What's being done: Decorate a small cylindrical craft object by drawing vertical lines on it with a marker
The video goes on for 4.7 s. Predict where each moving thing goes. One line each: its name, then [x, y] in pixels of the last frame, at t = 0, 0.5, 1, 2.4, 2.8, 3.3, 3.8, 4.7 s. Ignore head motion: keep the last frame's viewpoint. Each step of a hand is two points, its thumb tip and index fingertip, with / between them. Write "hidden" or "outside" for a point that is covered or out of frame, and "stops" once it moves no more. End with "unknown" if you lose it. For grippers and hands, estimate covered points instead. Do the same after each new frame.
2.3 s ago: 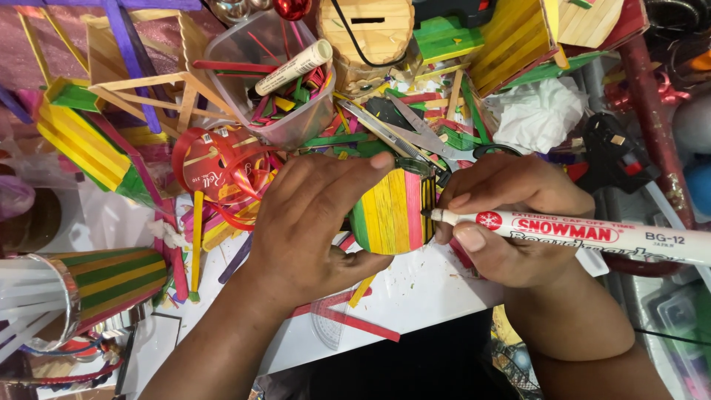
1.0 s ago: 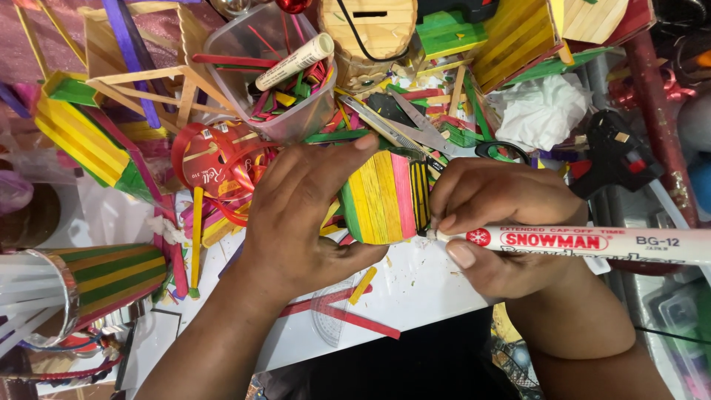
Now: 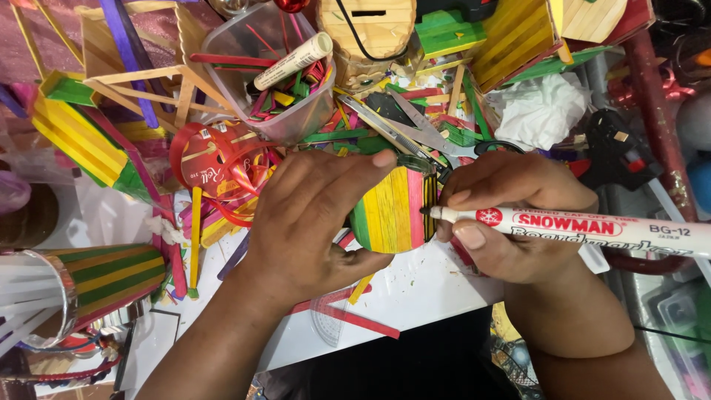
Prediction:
white Snowman marker: [575, 227] [560, 253] [556, 250] [560, 251] [559, 245] [560, 242] [558, 235] [571, 262]
left hand: [400, 235]/[386, 159] [393, 229]/[375, 149] [392, 227]/[378, 152] [389, 222]/[374, 150] [393, 226]/[377, 154] [392, 227]/[385, 159] [395, 228]/[386, 164] [389, 237]/[374, 149]
right hand: [455, 226]/[447, 204] [476, 229]/[459, 201] [459, 222]/[458, 193] [454, 229]/[452, 208] [456, 227]/[452, 201] [461, 223]/[459, 190] [463, 218]/[455, 177] [463, 244]/[455, 221]

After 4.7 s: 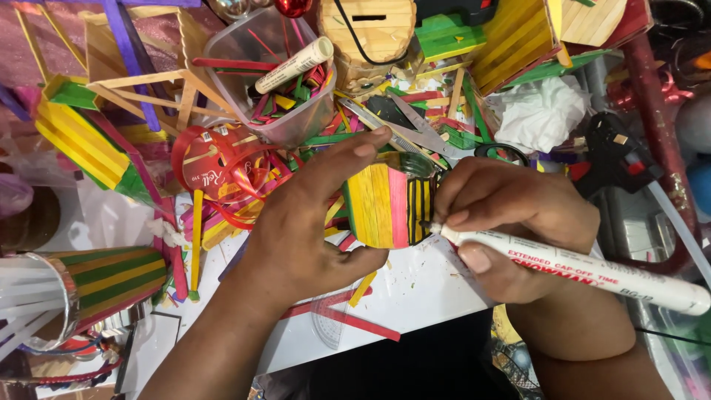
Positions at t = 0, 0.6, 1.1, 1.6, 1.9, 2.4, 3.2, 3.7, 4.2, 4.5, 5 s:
white Snowman marker: [571, 264] [559, 262] [561, 263] [563, 268] [565, 266] [592, 245] [491, 212] [491, 212] [483, 209] [472, 206] [494, 202]
left hand: [389, 239]/[375, 152] [387, 229]/[379, 153] [388, 228]/[378, 148] [388, 233]/[372, 148] [383, 230]/[372, 144] [392, 239]/[368, 149] [386, 215]/[347, 126] [378, 214]/[345, 133] [379, 218]/[339, 133] [380, 210]/[347, 133] [385, 227]/[350, 142]
right hand: [463, 246]/[456, 223] [453, 241]/[449, 217] [449, 242]/[448, 223] [444, 249]/[439, 233] [445, 250]/[439, 236] [562, 255]/[506, 191] [419, 247]/[439, 175] [425, 250]/[436, 167] [424, 241]/[427, 159] [409, 235]/[415, 154] [428, 242]/[423, 148]

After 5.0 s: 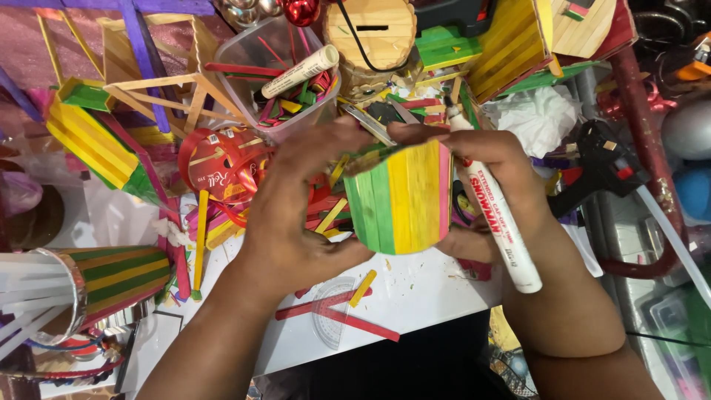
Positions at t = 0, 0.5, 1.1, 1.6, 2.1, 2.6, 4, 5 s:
white Snowman marker: [491, 200] [476, 203] [504, 203] [578, 221] [554, 243] [552, 248] [538, 259] [535, 260]
left hand: [387, 225]/[356, 143] [404, 233]/[388, 156] [394, 231]/[373, 179] [393, 252]/[394, 186] [417, 234]/[408, 188] [418, 231]/[392, 205] [436, 240]/[410, 199] [434, 241]/[407, 199]
right hand: [429, 239]/[425, 149] [414, 246]/[426, 159] [420, 249]/[463, 148] [568, 238]/[516, 167] [460, 227]/[469, 196] [455, 241]/[459, 205] [441, 237]/[440, 207] [439, 241]/[437, 211]

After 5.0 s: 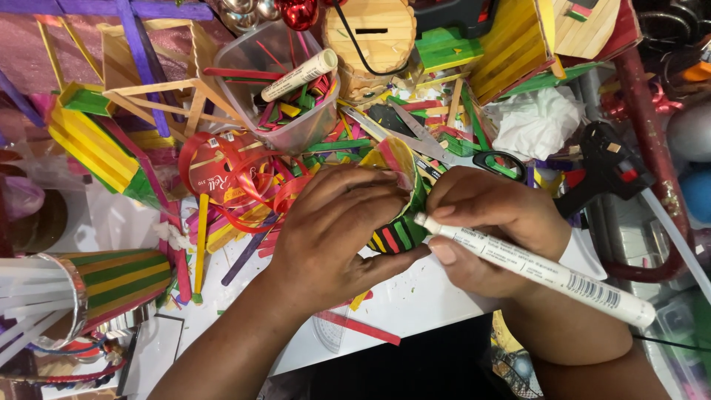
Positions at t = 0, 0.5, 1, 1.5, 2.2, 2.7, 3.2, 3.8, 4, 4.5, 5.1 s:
striped craft-stick cylinder: [392, 208] [393, 208] [392, 208] [391, 209] [395, 216] [397, 222] [393, 225] stops
white Snowman marker: [534, 267] [540, 260] [538, 259] [533, 266] [551, 254] [563, 250] [561, 248] [557, 250] stops
left hand: [433, 247]/[405, 204] [431, 249]/[406, 204] [430, 250]/[404, 205] [431, 247]/[405, 204] [431, 261]/[405, 207] [428, 271]/[412, 203] [424, 269]/[410, 205] stops
right hand: [438, 247]/[435, 217] [443, 242]/[443, 210] [442, 244]/[439, 208] [434, 249]/[436, 219] [457, 245]/[465, 211] [457, 245]/[459, 212] [445, 243]/[448, 215] [439, 239]/[443, 215] [442, 240]/[447, 210] [438, 242]/[438, 221] [438, 246]/[439, 224]

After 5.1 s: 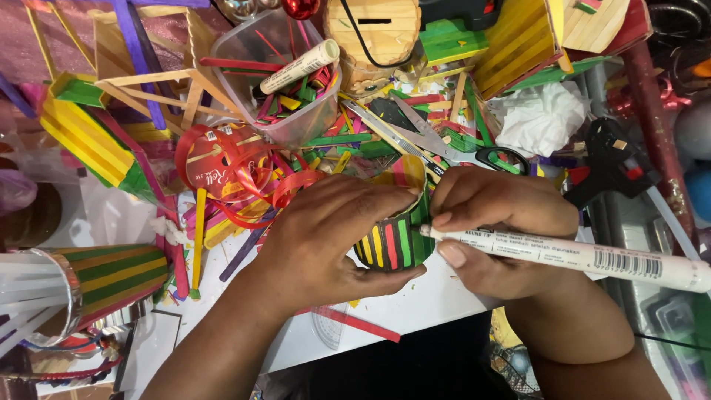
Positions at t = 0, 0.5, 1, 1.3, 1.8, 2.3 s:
right hand: [442, 244]/[443, 222] [445, 246]/[442, 226] [445, 249]/[443, 229] [441, 254]/[441, 232] [436, 266]/[432, 247] [436, 261]/[438, 242]

